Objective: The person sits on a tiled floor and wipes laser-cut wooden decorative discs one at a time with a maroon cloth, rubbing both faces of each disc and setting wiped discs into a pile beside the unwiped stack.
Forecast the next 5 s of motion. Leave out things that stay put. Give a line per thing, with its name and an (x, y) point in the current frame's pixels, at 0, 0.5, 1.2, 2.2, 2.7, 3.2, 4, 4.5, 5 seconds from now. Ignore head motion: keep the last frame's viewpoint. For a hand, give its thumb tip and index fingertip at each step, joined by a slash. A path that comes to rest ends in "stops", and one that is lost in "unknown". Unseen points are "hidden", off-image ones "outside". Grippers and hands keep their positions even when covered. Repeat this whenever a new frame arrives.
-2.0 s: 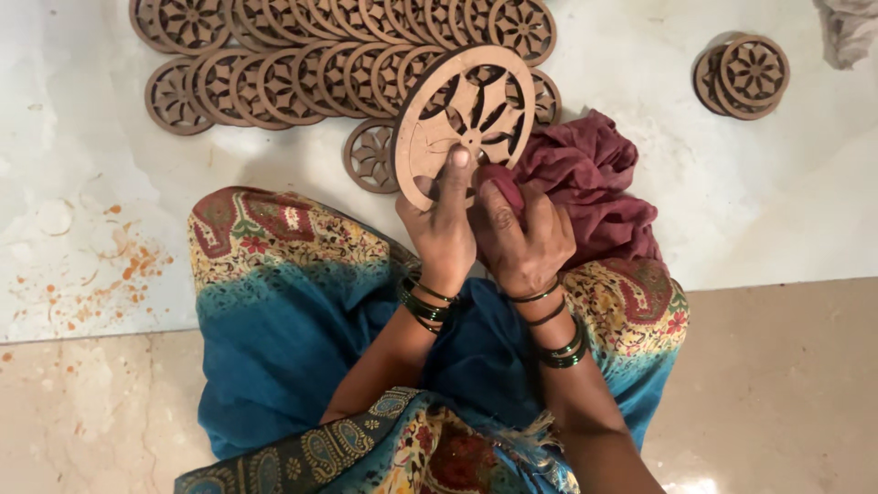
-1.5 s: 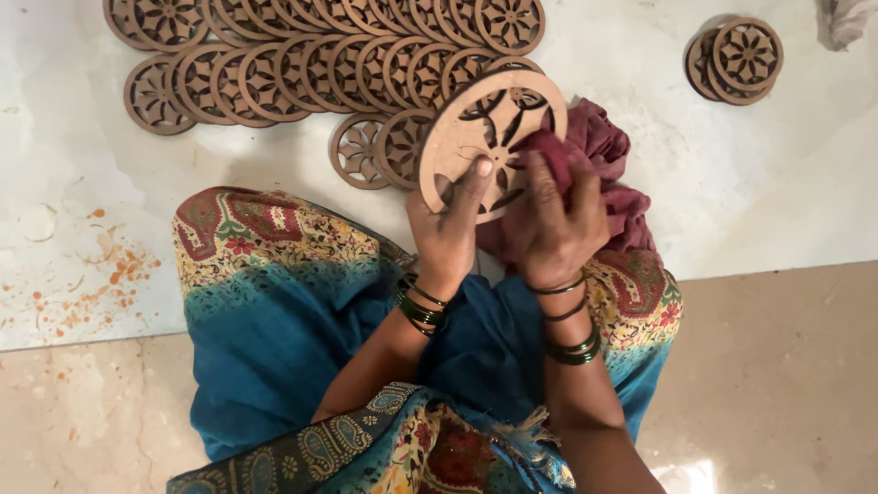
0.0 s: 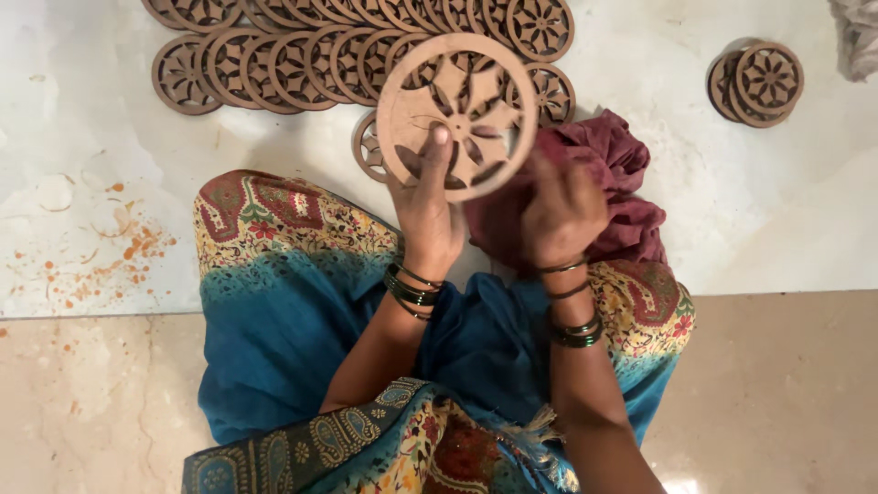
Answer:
wooden disc with floral cutouts: (458, 119) (533, 163) (454, 133) (514, 174) (494, 170) (499, 179) (519, 195) (530, 193) (498, 189)
maroon cloth: (583, 185) (602, 195) (581, 188) (605, 186) (604, 184) (614, 184) (618, 177) stops
left hand: (444, 139)/(433, 118) (522, 172)/(477, 101) (372, 144)/(443, 91) (461, 192)/(516, 149) (421, 179)/(476, 150) (432, 190)/(484, 159) (462, 202)/(526, 169) (498, 207)/(544, 138) (453, 204)/(491, 191)
right hand: (549, 179)/(536, 149) (572, 173)/(566, 158) (476, 220)/(471, 198) (524, 210)/(523, 169) (509, 213)/(504, 177) (525, 200)/(520, 167) (587, 184)/(590, 147) (567, 184)/(587, 141) (551, 186)/(562, 138)

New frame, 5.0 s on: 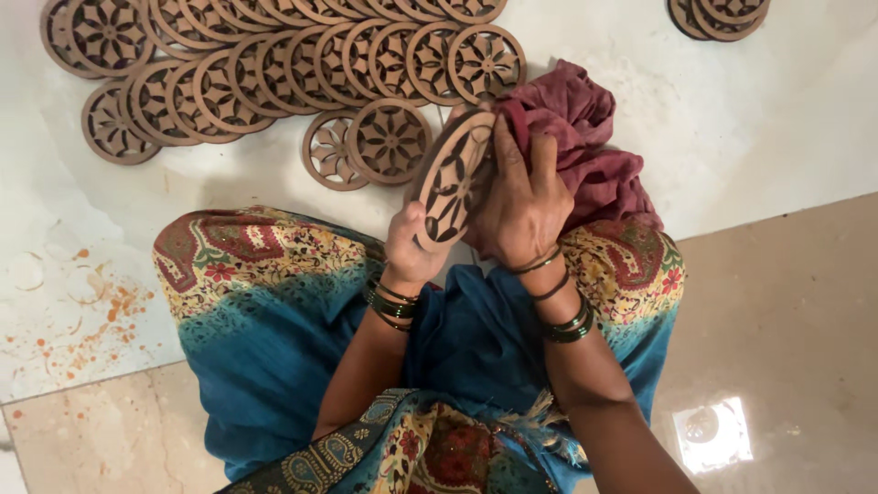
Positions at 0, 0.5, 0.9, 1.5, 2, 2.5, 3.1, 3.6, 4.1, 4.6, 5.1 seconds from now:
wooden disc with floral cutouts: (457, 178) (473, 188) (463, 168) (427, 159) (338, 134) (297, 145) (331, 143) (331, 142) (334, 137) (331, 140) (326, 140)
maroon cloth: (576, 148) (579, 149) (561, 154) (546, 160) (537, 164) (507, 163) (485, 159) (561, 146) (583, 131) (558, 143) (484, 224)
wooden disc with floral cutouts: (731, 4) (731, 4) (731, 4) (731, 4) (731, 4) (731, 4) (731, 4) (731, 4) (731, 4) (687, 2) (539, 119)
small stack of wooden discs: (711, 14) (711, 14) (711, 14) (711, 14) (711, 14) (711, 14) (711, 14) (711, 14) (711, 14) (655, 10) (505, 126)
left hand: (413, 204)/(452, 181) (423, 186)/(482, 161) (387, 179)/(436, 172) (342, 162)/(426, 125) (237, 152)/(311, 79) (233, 140)/(263, 122) (288, 131)/(279, 121) (320, 127)/(279, 100) (324, 113)/(297, 88) (313, 112)/(294, 93) (324, 126)/(311, 101)
right hand: (505, 168)/(503, 116) (517, 162)/(511, 115) (423, 227)/(409, 192) (397, 263)/(374, 222) (425, 234)/(409, 214) (526, 141)/(519, 113) (500, 98)/(521, 93) (626, 31)/(658, 11) (632, 4)/outside (580, 58)/(619, 6) (500, 188)/(508, 181)

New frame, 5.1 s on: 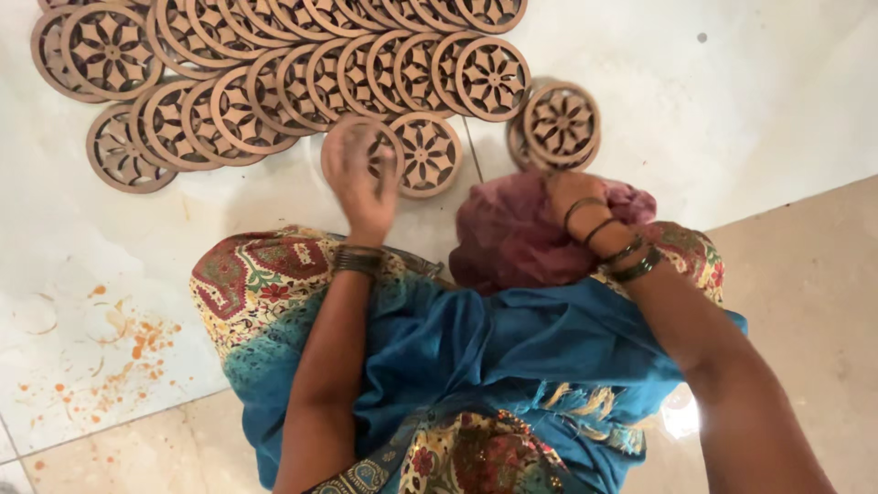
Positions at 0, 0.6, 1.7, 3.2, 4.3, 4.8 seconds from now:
maroon cloth: (528, 231) (534, 234) (511, 191) (586, 197) (572, 206) (572, 205)
wooden disc with floral cutouts: (562, 122) (538, 143) (475, 191) (509, 171) (521, 163) (524, 164)
left hand: (387, 148)/(376, 124) (500, 249)/(502, 235) (393, 157)/(452, 132) (540, 191)/(541, 140) (549, 200)/(551, 184) (566, 197)/(567, 161)
right hand: (544, 195)/(549, 188) (510, 167)/(574, 105) (530, 119)/(544, 93) (567, 164)/(576, 138) (569, 181)/(556, 152) (605, 148)/(608, 99)

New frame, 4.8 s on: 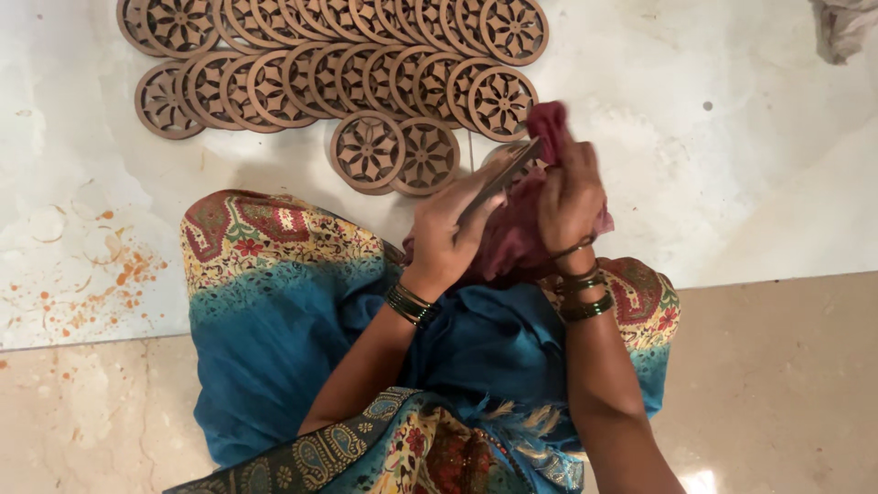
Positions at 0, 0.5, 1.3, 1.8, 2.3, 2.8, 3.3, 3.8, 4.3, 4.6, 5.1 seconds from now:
maroon cloth: (521, 220) (515, 215) (508, 210) (516, 213) (521, 207) (516, 208) (522, 208) (521, 221) (504, 220) (504, 220) (516, 210)
wooden disc with floral cutouts: (499, 184) (495, 189) (491, 181) (492, 183) (486, 185) (487, 185) (494, 184) (501, 184) (473, 179) (480, 187) (477, 192)
left hand: (498, 196)/(501, 160) (494, 198)/(500, 168) (474, 194)/(483, 168) (481, 192)/(485, 163) (469, 194)/(476, 163) (494, 190)/(494, 165) (497, 190)/(500, 163) (488, 201)/(485, 175) (469, 191)/(449, 143) (489, 195)/(487, 165) (478, 189)/(476, 167)
right hand: (560, 171)/(565, 123) (524, 181)/(517, 138) (496, 203)/(492, 171) (537, 176)/(543, 131) (485, 197)/(483, 173) (519, 189)/(522, 154) (521, 180)/(535, 146) (519, 176)/(516, 148) (518, 168)/(516, 143) (519, 181)/(539, 137) (515, 183)/(522, 142)

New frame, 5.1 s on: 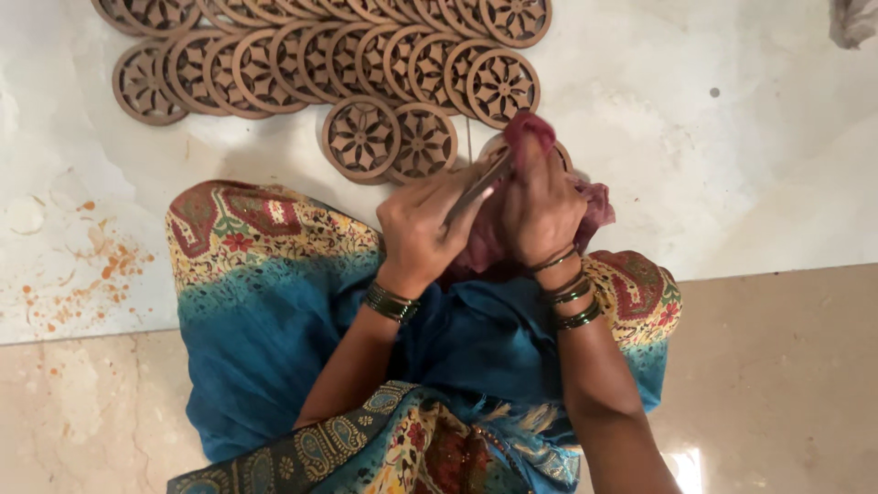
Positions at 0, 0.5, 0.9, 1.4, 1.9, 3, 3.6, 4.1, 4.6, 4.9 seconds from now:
maroon cloth: (519, 206) (531, 204) (527, 203) (516, 213) (521, 216) (510, 213) (509, 217) (515, 217) (523, 216) (518, 227)
wooden disc with floral cutouts: (479, 189) (482, 188) (500, 188) (500, 191) (514, 185) (461, 138) (468, 194) (491, 198) (488, 187) (439, 184)
left hand: (479, 186)/(478, 162) (467, 188)/(479, 155) (497, 197)/(506, 160) (495, 192)/(503, 161) (508, 196)/(518, 165) (428, 147)/(424, 120) (477, 203)/(475, 183) (488, 202)/(488, 175) (491, 194)/(478, 170) (437, 186)/(431, 167)
right hand: (517, 176)/(526, 133) (484, 212)/(487, 177) (514, 190)/(519, 164) (530, 185)/(528, 144) (544, 160)/(539, 127) (523, 163)/(527, 132) (492, 201)/(489, 157) (518, 187)/(514, 147) (491, 180)/(499, 141) (491, 206)/(506, 153)

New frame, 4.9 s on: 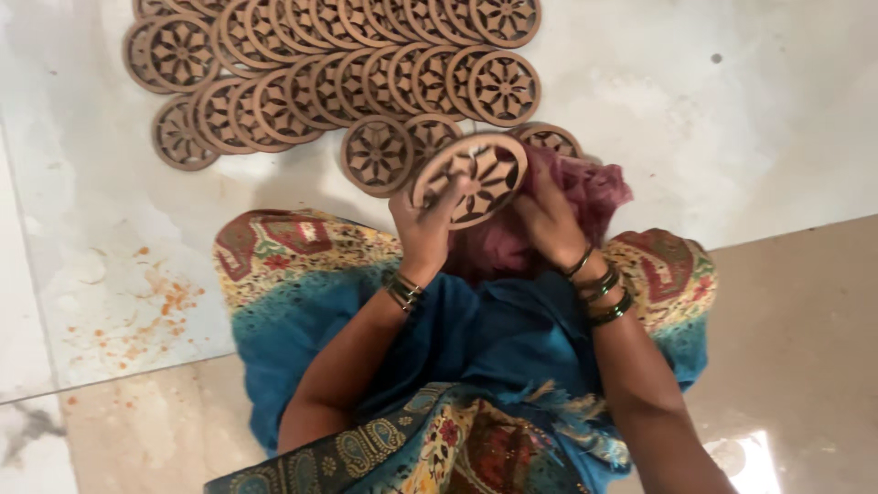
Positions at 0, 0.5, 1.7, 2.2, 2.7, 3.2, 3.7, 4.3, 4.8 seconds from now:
maroon cloth: (549, 213) (499, 205) (512, 199) (517, 201) (511, 209) (502, 190) (543, 203) (495, 184) (488, 188)
wooden disc with floral cutouts: (469, 181) (414, 163) (428, 156) (423, 155) (459, 158) (452, 203) (468, 186) (480, 193) (478, 193)
left hand: (468, 183)/(460, 167) (363, 161)/(392, 153) (383, 156)/(405, 149) (364, 156)/(390, 146) (417, 155)/(432, 143) (457, 217)/(450, 200) (474, 191)/(465, 169) (474, 203)/(466, 180) (473, 207)/(474, 182)
right hand: (520, 196)/(528, 145) (487, 201)/(506, 157) (435, 251)/(421, 211) (432, 249)/(418, 207) (505, 171)/(516, 147) (463, 198)/(465, 183) (522, 177)/(495, 178) (523, 198)/(528, 182) (519, 187)/(533, 153)

